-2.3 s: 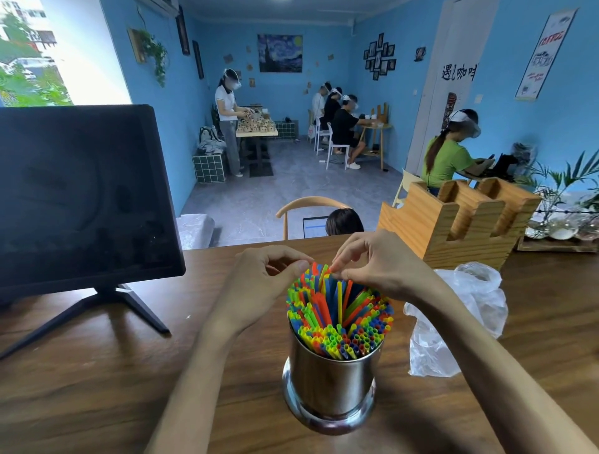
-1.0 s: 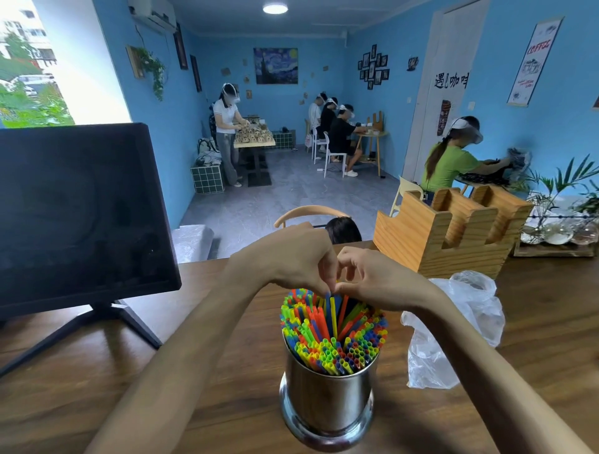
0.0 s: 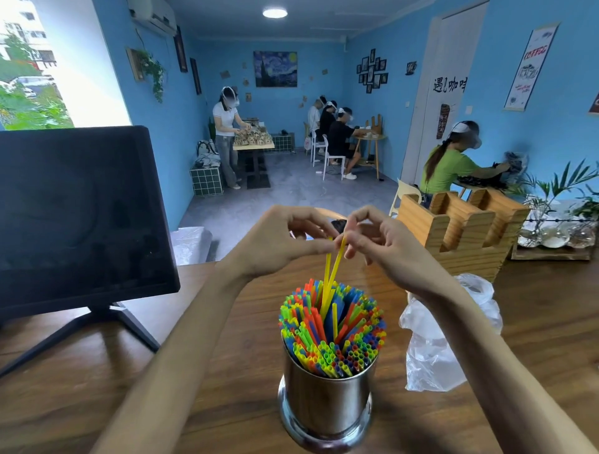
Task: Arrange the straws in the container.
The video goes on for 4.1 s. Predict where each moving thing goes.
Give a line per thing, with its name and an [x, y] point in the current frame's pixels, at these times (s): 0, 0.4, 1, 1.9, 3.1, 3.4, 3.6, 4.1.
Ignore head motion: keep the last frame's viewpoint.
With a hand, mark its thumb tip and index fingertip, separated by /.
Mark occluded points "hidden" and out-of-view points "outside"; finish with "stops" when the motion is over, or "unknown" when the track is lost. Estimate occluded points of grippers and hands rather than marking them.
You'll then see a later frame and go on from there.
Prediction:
yellow straw: [327, 279] [320, 252] [350, 238] [321, 280] hidden hidden hidden hidden
left hand: [336, 248]/[336, 237] [321, 204]/[318, 191] [335, 271]/[338, 241] [325, 275]/[325, 270] [325, 293]/[336, 285] [327, 302]/[346, 289] stops
right hand: [344, 233]/[346, 234] [323, 224]/[329, 217] [399, 183]/[398, 189] [320, 283]/[325, 282] [330, 279]/[333, 283] [338, 278]/[334, 283] stops

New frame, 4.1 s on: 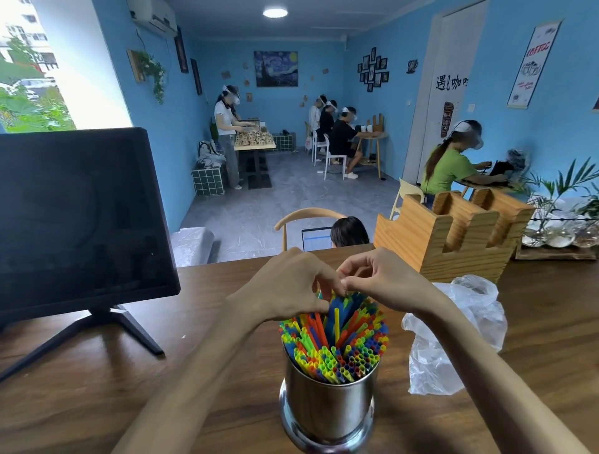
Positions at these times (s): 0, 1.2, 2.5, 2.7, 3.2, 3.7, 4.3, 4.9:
pair of yellow straws: hidden hidden hidden hidden hidden [327, 294] [335, 276] [338, 270]
left hand: [332, 305]/[348, 294] [280, 214]/[269, 209] [336, 288]/[344, 291] [333, 269]/[329, 282] [336, 287]/[342, 282] [344, 267]/[349, 247] [351, 236]/[351, 209] [363, 231]/[372, 211]
right hand: [340, 281]/[335, 285] [392, 220]/[388, 212] [334, 283]/[334, 298] [353, 264]/[335, 272] [365, 269]/[345, 281] [344, 279]/[336, 270] [334, 261]/[329, 257] [341, 259]/[332, 258]

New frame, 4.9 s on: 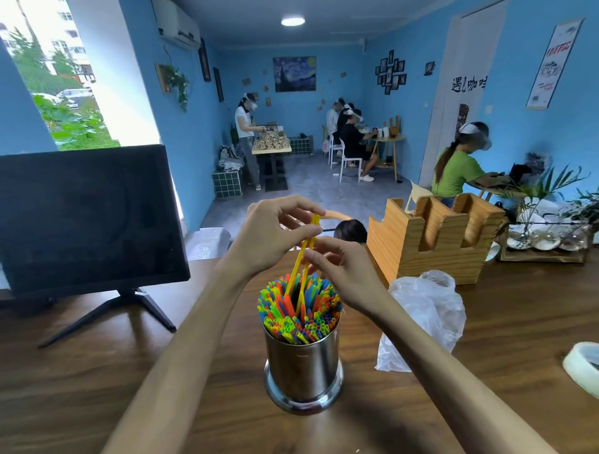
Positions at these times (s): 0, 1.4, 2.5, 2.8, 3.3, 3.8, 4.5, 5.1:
pair of yellow straws: [301, 257] [320, 235] hidden hidden hidden hidden hidden hidden
bunch of colorful straws: [299, 309] [299, 309] [309, 306] stops
left hand: [321, 227]/[325, 213] [290, 276]/[280, 278] [277, 292]/[299, 288] [281, 290]/[300, 291] [311, 321]/[305, 309] [288, 319]/[296, 314] [285, 315]/[292, 313] [289, 316]/[297, 310]
right hand: [306, 250]/[300, 249] [358, 187]/[350, 196] [328, 270]/[309, 260] [337, 288]/[326, 273] [337, 300]/[326, 283] [336, 303]/[332, 279] [331, 278]/[332, 289] [333, 281]/[335, 293]

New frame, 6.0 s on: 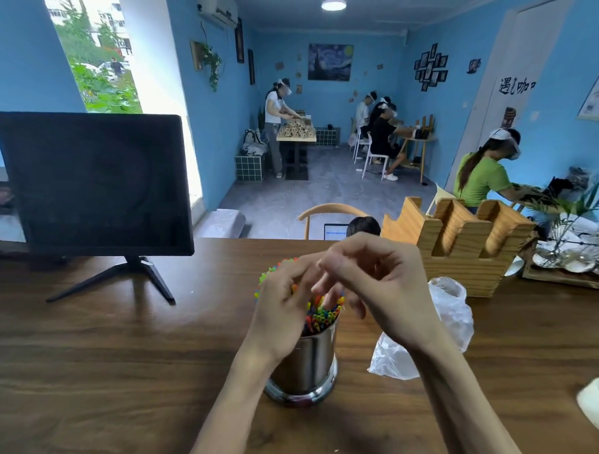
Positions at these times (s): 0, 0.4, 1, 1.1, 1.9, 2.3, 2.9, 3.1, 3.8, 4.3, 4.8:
green straw: hidden [274, 234] [290, 278] hidden hidden hidden hidden hidden hidden hidden hidden
left hand: [320, 265]/[341, 250] [280, 235]/[249, 195] [295, 280]/[295, 234] [295, 282]/[304, 263] [296, 280]/[307, 273] [325, 269]/[325, 264] [296, 287]/[328, 270] [273, 287]/[311, 269] [291, 270]/[308, 266] [295, 270]/[311, 266] [319, 255]/[329, 251]
right hand: [323, 257]/[328, 267] [306, 311]/[300, 308] [337, 278]/[337, 285] [337, 278]/[338, 285] [334, 276]/[333, 272] [317, 250]/[321, 238] [327, 224]/[344, 192] [319, 230]/[340, 177] [335, 258]/[338, 264] [331, 267]/[335, 284] [353, 198]/[347, 214]

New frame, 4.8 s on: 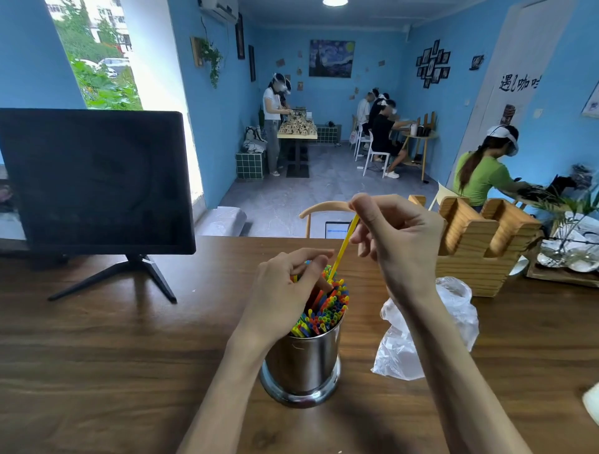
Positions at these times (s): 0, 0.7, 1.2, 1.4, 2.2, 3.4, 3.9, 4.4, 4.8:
yellow straw: [342, 251] [282, 223] [303, 272] hidden hidden hidden hidden hidden hidden
orange straw: hidden hidden hidden hidden hidden [273, 232] [299, 268] hidden hidden
yellow straw: hidden hidden hidden hidden hidden hidden hidden [311, 255] [342, 209]
left hand: [323, 255]/[334, 250] [287, 229]/[273, 201] [307, 274]/[312, 232] [306, 274]/[311, 270] [311, 274]/[316, 269] [242, 205]/[239, 195] [306, 271]/[304, 255] [295, 261]/[298, 246] [302, 246]/[311, 246]
right hand: [359, 197]/[353, 213] [307, 298]/[303, 297] [337, 275]/[343, 283] [335, 278]/[340, 284] [326, 262]/[332, 278] [326, 274]/[326, 267] [308, 254]/[308, 259] [328, 212]/[325, 218] [396, 168]/[389, 173]

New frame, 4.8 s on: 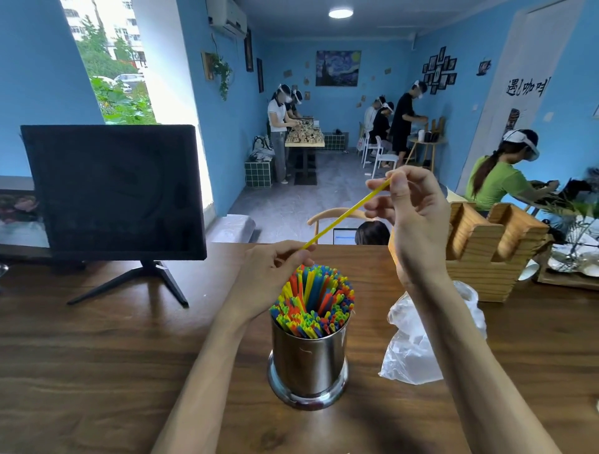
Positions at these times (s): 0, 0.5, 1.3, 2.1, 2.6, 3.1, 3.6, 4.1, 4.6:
yellow straw: [346, 214] [278, 235] hidden hidden hidden hidden hidden hidden hidden
pair of orange straws: hidden hidden hidden hidden [309, 253] [329, 212] [294, 222] [295, 256] hidden
left hand: [308, 251]/[317, 250] [255, 189]/[237, 179] [281, 247]/[284, 248] [311, 252]/[311, 247] [309, 262]/[309, 263] [300, 241]/[303, 237] [265, 209]/[267, 198] [300, 230]/[296, 197] [312, 253]/[312, 243]
right hand: [397, 175]/[390, 179] [317, 288]/[316, 283] [298, 256]/[300, 264] [303, 239]/[312, 252] [312, 224]/[315, 234] [386, 169]/[377, 176] [352, 239]/[345, 245] [323, 276]/[320, 275] [303, 276]/[303, 273]

